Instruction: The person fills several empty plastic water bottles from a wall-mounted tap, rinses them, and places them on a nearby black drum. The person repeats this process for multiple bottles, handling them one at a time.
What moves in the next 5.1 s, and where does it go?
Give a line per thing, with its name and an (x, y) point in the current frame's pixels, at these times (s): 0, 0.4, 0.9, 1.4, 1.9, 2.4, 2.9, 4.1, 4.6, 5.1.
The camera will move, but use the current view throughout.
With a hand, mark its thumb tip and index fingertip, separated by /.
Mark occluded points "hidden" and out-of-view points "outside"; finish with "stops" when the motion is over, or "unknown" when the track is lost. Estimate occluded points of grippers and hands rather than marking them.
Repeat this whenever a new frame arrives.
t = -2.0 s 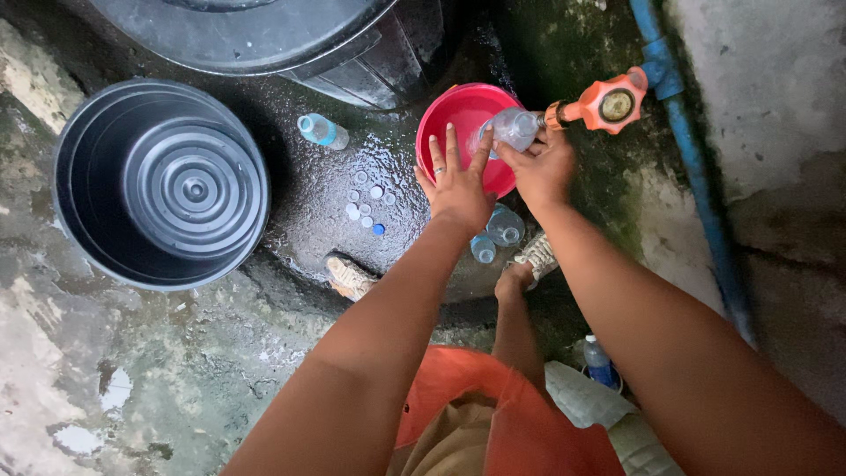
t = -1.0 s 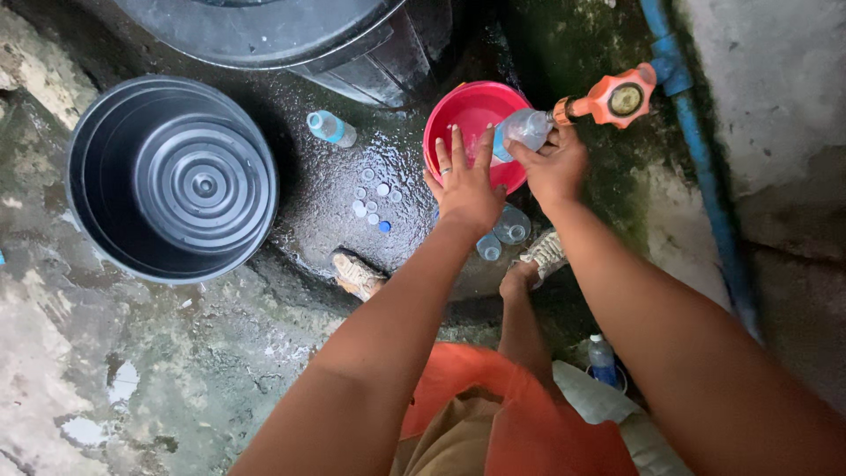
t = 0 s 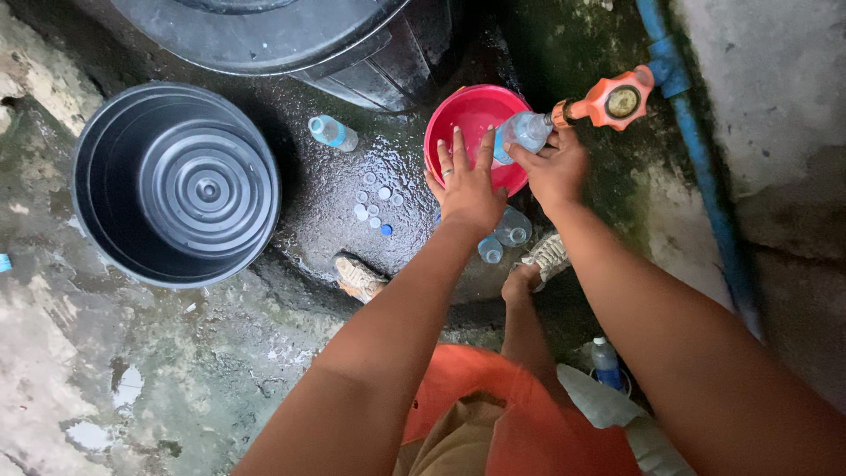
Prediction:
clear plastic bottle with light blue label: (521, 136) (521, 133) (499, 152) (444, 189) (375, 247) outside outside outside outside outside
orange tap handle: (620, 102) (620, 102) (620, 102) (620, 102) (658, 95) (615, 127) (502, 211) stops
left hand: (504, 195)/(490, 126) (504, 197)/(488, 128) (504, 193)/(471, 120) (481, 196)/(436, 152) (457, 212)/(385, 151) (259, 160)/(160, 114) outside outside outside outside
right hand: (512, 147)/(534, 119) (512, 144)/(536, 117) (490, 170)/(513, 130) (560, 151)/(570, 91) (606, 111)/(685, 76) (536, 57)/outside (113, 90)/outside outside (20, 156)/(19, 50) (43, 167)/(38, 64)

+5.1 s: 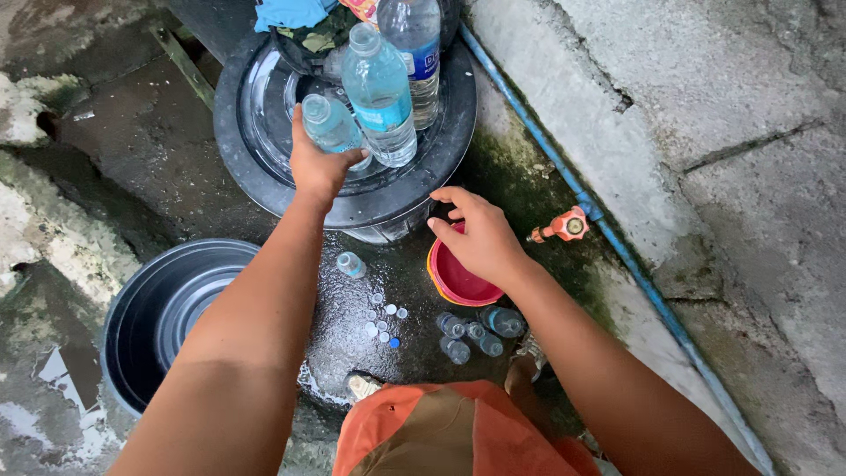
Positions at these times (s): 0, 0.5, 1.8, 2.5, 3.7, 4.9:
clear plastic bottle with light blue label: (336, 131) (336, 129) (387, 123) stops
small clear plastic bottle with light blue label: (352, 264) (352, 264) (352, 264) (352, 264) (352, 264) (364, 289)
left hand: (365, 157)/(296, 108) (366, 156)/(294, 113) (364, 196)/(303, 141) (336, 251)/(277, 222) (377, 305)/(329, 280) (370, 300)/(359, 285)
right hand: (432, 224)/(436, 195) (434, 226)/(439, 196) (410, 241)/(419, 209) (405, 267)/(410, 237) (425, 316)/(423, 290) (380, 303)/(380, 289)

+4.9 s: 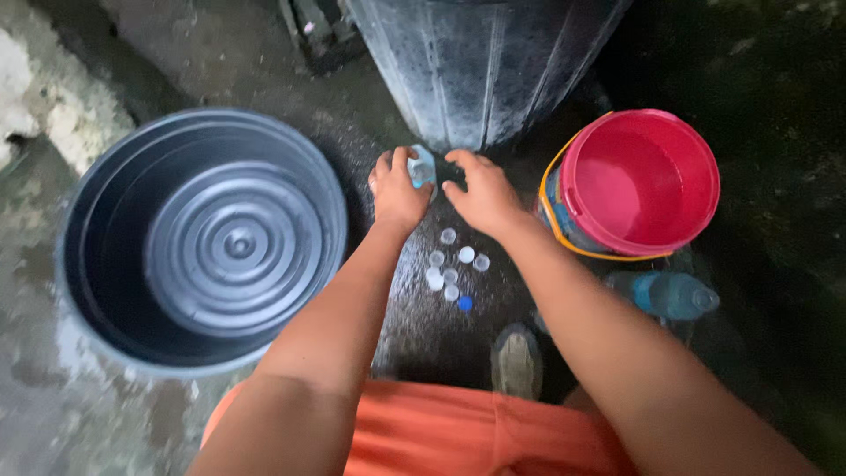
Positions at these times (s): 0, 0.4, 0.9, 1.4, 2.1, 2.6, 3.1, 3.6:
small clear plastic bottle with light blue label: (422, 169) (425, 178) (450, 193) (679, 190) (769, 167) (783, 159) (738, 174) (680, 171)
left hand: (430, 188)/(412, 152) (438, 192)/(419, 155) (442, 175)/(442, 168) (709, 135)/(707, 108) (845, 116)/(836, 86) outside (839, 125)/(819, 99) (805, 116)/(782, 103)
right hand: (448, 185)/(452, 157) (450, 185)/(454, 158) (489, 177)/(497, 149) (791, 88)/(811, 71) outside outside (748, 153)/(802, 113) (738, 113)/(753, 108)

